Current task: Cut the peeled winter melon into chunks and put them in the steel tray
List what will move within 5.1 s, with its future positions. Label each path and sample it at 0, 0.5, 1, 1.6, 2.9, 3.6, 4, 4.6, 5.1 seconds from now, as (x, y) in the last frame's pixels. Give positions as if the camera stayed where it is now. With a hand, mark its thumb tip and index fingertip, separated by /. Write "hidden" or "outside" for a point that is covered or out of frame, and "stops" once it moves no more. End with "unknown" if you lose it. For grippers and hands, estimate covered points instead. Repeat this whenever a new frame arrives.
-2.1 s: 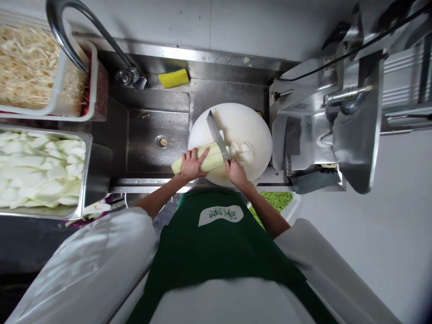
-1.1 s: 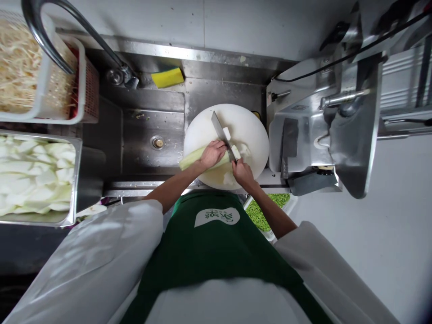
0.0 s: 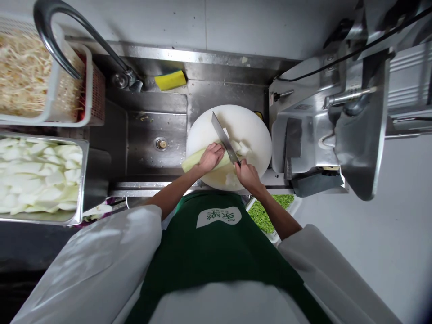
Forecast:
steel cleaver: (225, 139) (222, 142) (224, 142) (218, 139) (210, 140) (210, 144) (217, 153) (211, 161) (214, 146)
left hand: (225, 153)/(225, 155) (225, 153)/(225, 155) (222, 154)/(223, 156) (220, 156)/(221, 156) (217, 157)/(219, 157) (215, 158)/(218, 157) (214, 159)/(216, 158) (203, 180)/(198, 163) (209, 176)/(203, 160)
right hand: (235, 165)/(240, 167) (233, 168)/(238, 169) (235, 169)/(239, 170) (228, 164)/(233, 165) (224, 168)/(229, 169) (223, 170)/(228, 171) (229, 179)/(234, 181) (226, 185)/(231, 187) (227, 169)/(233, 171)

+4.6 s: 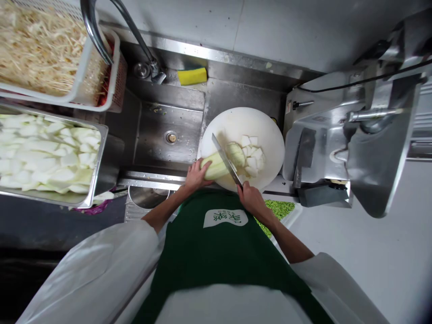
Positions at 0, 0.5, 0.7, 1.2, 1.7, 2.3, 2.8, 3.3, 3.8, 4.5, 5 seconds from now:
steel cleaver: (226, 160) (230, 146) (234, 150) (228, 147) (233, 154) (228, 145) (221, 145) (221, 145) (226, 154) (218, 146) (216, 146)
left hand: (214, 178)/(211, 161) (221, 175)/(216, 159) (229, 162)/(228, 158) (231, 159)/(232, 157) (229, 160)/(231, 159) (227, 162)/(228, 162) (225, 163)/(227, 162) (224, 163)/(226, 162) (224, 163)/(227, 161) (225, 179)/(228, 172) (216, 173)/(214, 162)
right hand: (239, 186)/(242, 188) (241, 170)/(245, 173) (247, 176)/(252, 177) (240, 170)/(243, 172) (247, 179)/(251, 182) (241, 172)/(244, 174) (232, 169)/(236, 170) (234, 170)/(238, 172) (237, 179)/(241, 181) (232, 168)/(237, 170) (230, 168)/(234, 169)

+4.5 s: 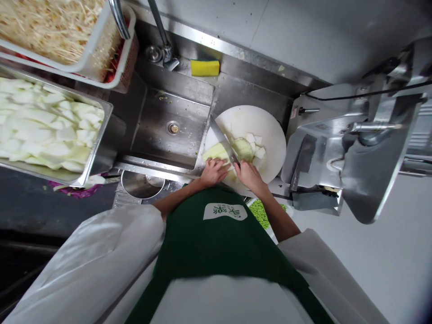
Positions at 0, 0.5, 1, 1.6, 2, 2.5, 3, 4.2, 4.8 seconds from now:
steel cleaver: (223, 140) (221, 140) (232, 143) (225, 134) (228, 144) (226, 141) (220, 138) (225, 142) (217, 140)
left hand: (226, 174)/(230, 167) (218, 168)/(217, 156) (227, 156)/(228, 154) (226, 155)/(228, 154) (227, 155)/(229, 153) (224, 156)/(226, 155) (224, 156)/(226, 155) (221, 157)/(223, 157) (218, 159)/(221, 157)
right hand: (235, 164)/(239, 166) (232, 163)/(236, 166) (242, 169)/(246, 171) (235, 159)/(238, 162) (237, 168)/(240, 170) (238, 165)/(241, 168) (231, 163)/(234, 167) (235, 169)/(238, 170) (228, 165)/(231, 167)

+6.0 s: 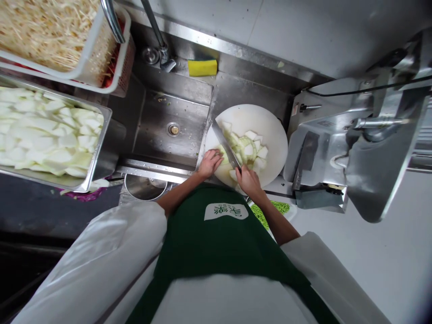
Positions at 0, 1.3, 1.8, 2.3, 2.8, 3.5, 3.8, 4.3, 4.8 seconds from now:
steel cleaver: (225, 144) (216, 137) (215, 141) (217, 142) (211, 139) (211, 140) (232, 135) (243, 148) (248, 139)
left hand: (223, 160)/(224, 157) (220, 160)/(223, 159) (219, 161)/(223, 159) (218, 161)/(222, 160) (217, 163)/(221, 161) (217, 161)/(221, 159) (216, 164)/(219, 162) (221, 182)/(228, 182) (182, 158)/(184, 152)
right hand: (237, 170)/(240, 172) (228, 163)/(231, 165) (228, 168)/(231, 170) (229, 169)/(233, 171) (225, 166)/(228, 168) (225, 165)/(229, 168) (245, 168)/(250, 171) (264, 179)/(270, 180) (266, 173)/(273, 174)

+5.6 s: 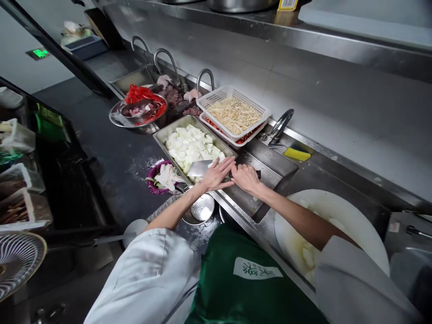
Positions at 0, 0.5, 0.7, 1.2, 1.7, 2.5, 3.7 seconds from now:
steel cleaver: (203, 168) (268, 163) (367, 198) (399, 317) (344, 284) (321, 240) outside
bunch of winter melon chunks: (308, 252) (308, 252) (308, 252) (308, 252) (327, 237) (309, 219) (325, 223)
left hand: (236, 186)/(239, 164) (209, 172)/(208, 159) (246, 195)/(251, 190) (323, 286)/(349, 287) (353, 288)/(356, 270) (326, 250)/(330, 232) (296, 233)/(311, 216)
right hand: (234, 176)/(236, 170) (293, 187)/(301, 187) (375, 241)/(381, 248) outside (337, 295)/(329, 300) (311, 262)/(305, 268) outside

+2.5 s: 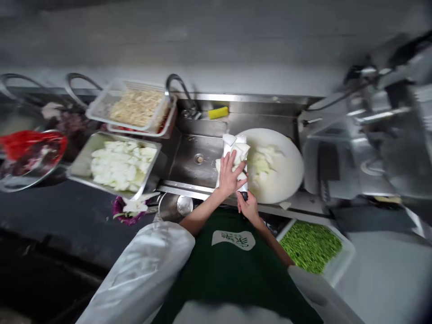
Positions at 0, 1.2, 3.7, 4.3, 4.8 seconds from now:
steel cleaver: (240, 171) (296, 200) (161, 160) (339, 235) (352, 289)
bunch of winter melon chunks: (234, 160) (254, 155) stops
left hand: (246, 175)/(243, 161) (233, 177)/(238, 157) (118, 163)/(117, 159) (255, 197)/(262, 200) (289, 211)/(291, 211)
right hand: (236, 192)/(239, 198) (286, 218)/(288, 229) (168, 175)/(176, 180) (316, 253)/(313, 267) (329, 297)/(318, 311)

